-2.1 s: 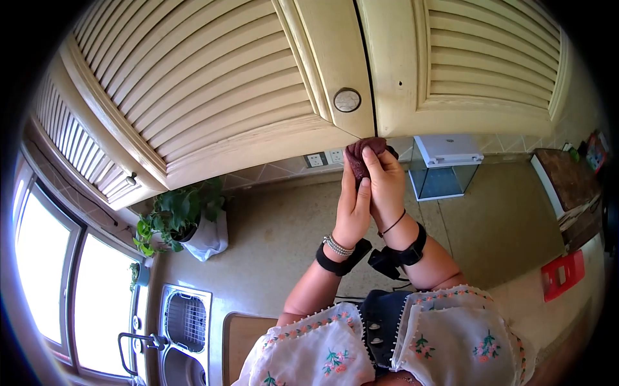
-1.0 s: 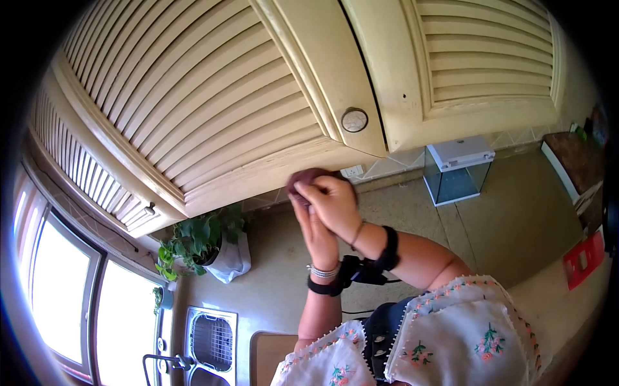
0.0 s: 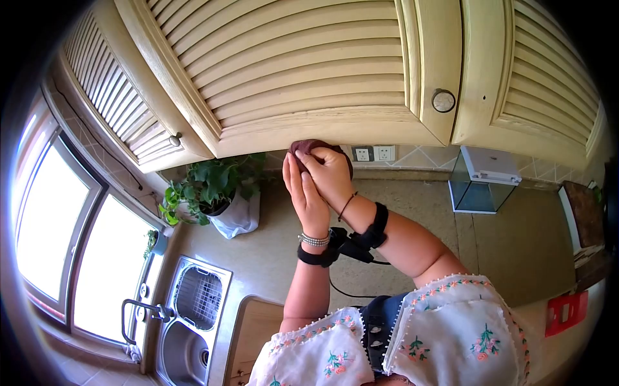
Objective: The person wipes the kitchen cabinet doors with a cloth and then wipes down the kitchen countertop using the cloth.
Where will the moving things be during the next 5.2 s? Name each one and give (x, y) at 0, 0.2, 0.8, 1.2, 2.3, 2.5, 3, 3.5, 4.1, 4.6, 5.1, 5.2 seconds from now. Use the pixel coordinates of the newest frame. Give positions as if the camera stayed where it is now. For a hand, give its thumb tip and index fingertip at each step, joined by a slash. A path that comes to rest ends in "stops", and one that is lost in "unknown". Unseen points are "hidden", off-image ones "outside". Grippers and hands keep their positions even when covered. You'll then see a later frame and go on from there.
dark maroon cloth: (311, 150) (333, 147) (327, 145) (340, 147) (354, 146) (406, 149) (375, 149) (487, 145) (499, 152) (467, 153) (491, 151) (478, 148)
left hand: (306, 174)/(295, 154) (339, 174)/(328, 150) (313, 173)/(301, 152) (349, 174)/(338, 149) (357, 172)/(345, 147) (400, 178)/(391, 148) (371, 175)/(364, 146) (475, 179)/(476, 149) (489, 184)/(491, 152) (462, 184)/(463, 150) (477, 184)/(477, 152) (463, 182)/(462, 149)
right hand: (301, 153)/(302, 161) (338, 151)/(336, 159) (309, 152)/(312, 159) (350, 151)/(349, 158) (355, 152)/(354, 157) (404, 148)/(398, 148) (369, 150)/(368, 158) (483, 149)/(476, 151) (496, 154)/(491, 152) (466, 151)/(463, 160) (482, 152)/(478, 156) (466, 150)/(463, 157)

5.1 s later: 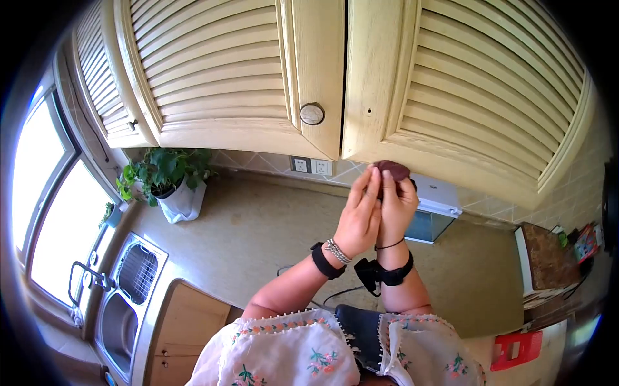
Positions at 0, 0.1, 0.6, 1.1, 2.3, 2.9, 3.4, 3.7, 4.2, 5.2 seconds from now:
dark maroon cloth: (392, 171) (373, 166) (411, 174) (359, 165) (360, 170) (359, 163) (358, 169) (357, 164) (355, 172) (356, 176)
left hand: (368, 203)/(370, 169) (350, 198)/(350, 165) (396, 210)/(400, 176) (343, 201)/(342, 166) (341, 190)/(351, 160) (336, 184)/(344, 154) (336, 187)/(345, 157) (333, 185)/(343, 156) (335, 188)/(343, 160) (342, 199)/(344, 169)
right hand: (380, 170)/(377, 175) (359, 167)/(358, 174) (409, 178)/(405, 177) (352, 165)/(353, 176) (356, 204)/(357, 161) unknown

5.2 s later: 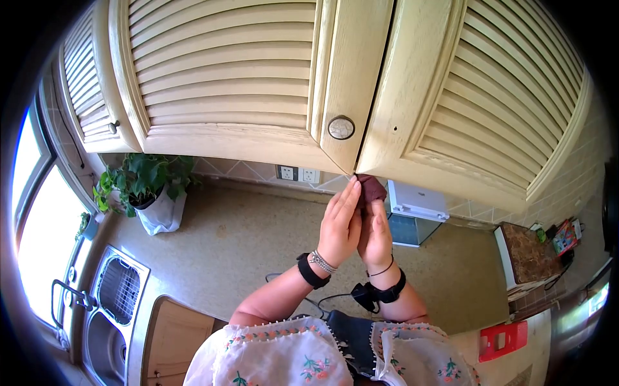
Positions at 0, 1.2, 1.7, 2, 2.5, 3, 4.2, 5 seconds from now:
dark maroon cloth: (370, 190) (388, 192) (401, 194) (376, 191) (405, 196) (383, 193) (385, 195) (417, 200)
left hand: (353, 211)/(359, 183) (371, 215)/(375, 185) (384, 217)/(389, 187) (367, 214)/(367, 183) (394, 220)/(397, 188) (377, 214)/(375, 184) (387, 218)/(384, 186) (412, 225)/(414, 191)
right hand: (384, 215)/(364, 181) (409, 217)/(383, 181) (424, 217)/(396, 184) (405, 214)/(374, 181) (430, 217)/(399, 185) (412, 210)/(380, 183) (419, 211)/(388, 184) (444, 217)/(414, 190)

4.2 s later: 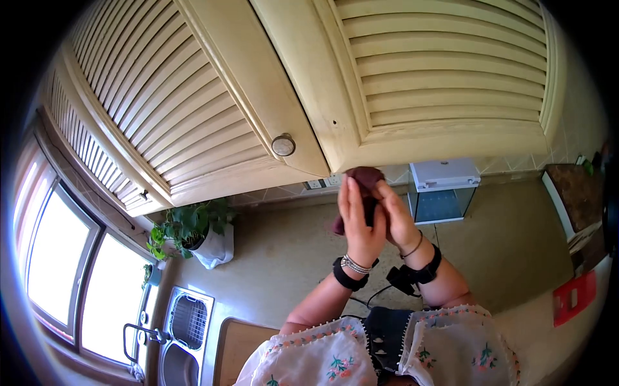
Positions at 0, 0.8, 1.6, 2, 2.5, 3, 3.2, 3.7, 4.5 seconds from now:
dark maroon cloth: (365, 186) (403, 181) (408, 183) (470, 176) (454, 179) (513, 173) (495, 175) (453, 179) (460, 176)
left hand: (381, 207)/(359, 178) (411, 208)/(393, 173) (418, 205)/(401, 172) (469, 207)/(461, 166) (457, 203)/(448, 168) (508, 205)/(502, 164) (491, 204)/(483, 166) (463, 200)/(451, 168) (462, 205)/(439, 169)
right hand: (399, 194)/(366, 174) (435, 192)/(399, 171) (439, 188)/(401, 170) (496, 190)/(462, 165) (479, 186)/(448, 166) (534, 187)/(506, 161) (511, 186)/(484, 165) (483, 181)/(450, 167) (483, 181)/(446, 164)

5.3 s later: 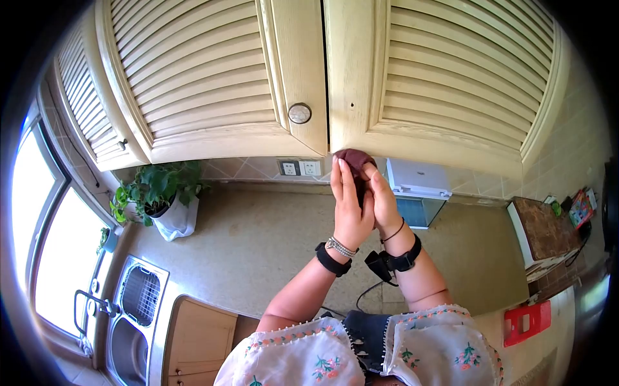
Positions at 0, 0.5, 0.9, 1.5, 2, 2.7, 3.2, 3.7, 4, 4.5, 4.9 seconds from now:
dark maroon cloth: (356, 166) (444, 175) (505, 186) (481, 181) (503, 186) (503, 199) (501, 195) (516, 200) (497, 194) (472, 187) (509, 197)
left hand: (367, 192)/(344, 158) (448, 199)/(440, 167) (503, 210)/(501, 178) (476, 203)/(472, 174) (504, 210)/(503, 179) (490, 200)/(495, 184) (491, 199)/(494, 183) (507, 206)/(509, 186) (485, 203)/(485, 182) (468, 202)/(465, 178) (500, 211)/(501, 185)
right hand: (377, 170)/(350, 155) (466, 181)/(440, 163) (521, 193)/(499, 176) (493, 187)/(469, 171) (519, 195)/(500, 178) (519, 195)/(508, 179) (519, 187)/(505, 178) (531, 185)/(518, 180) (513, 178)/(499, 176) (495, 177)/(480, 175) (528, 184)/(514, 181)

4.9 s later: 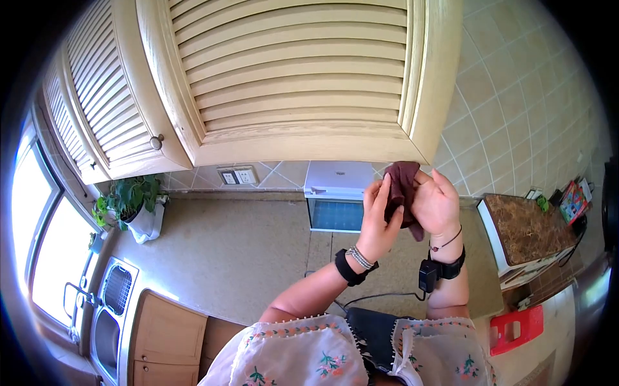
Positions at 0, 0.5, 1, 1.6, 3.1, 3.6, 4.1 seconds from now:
dark maroon cloth: (402, 190) (304, 182) (394, 179) (387, 184) (360, 172) (243, 176) (216, 217)
left hand: (397, 209)/(386, 175) (307, 202)/(283, 176) (397, 210)/(381, 173) (395, 214)/(384, 179) (378, 216)/(351, 176) (274, 204)/(238, 180) (209, 225)/(205, 215)
right hand: (435, 168)/(405, 167) (320, 160)/(294, 165) (429, 165)/(401, 160) (428, 169)/(404, 163) (396, 157)/(358, 155) (246, 152)/(228, 167) (221, 201)/(216, 205)

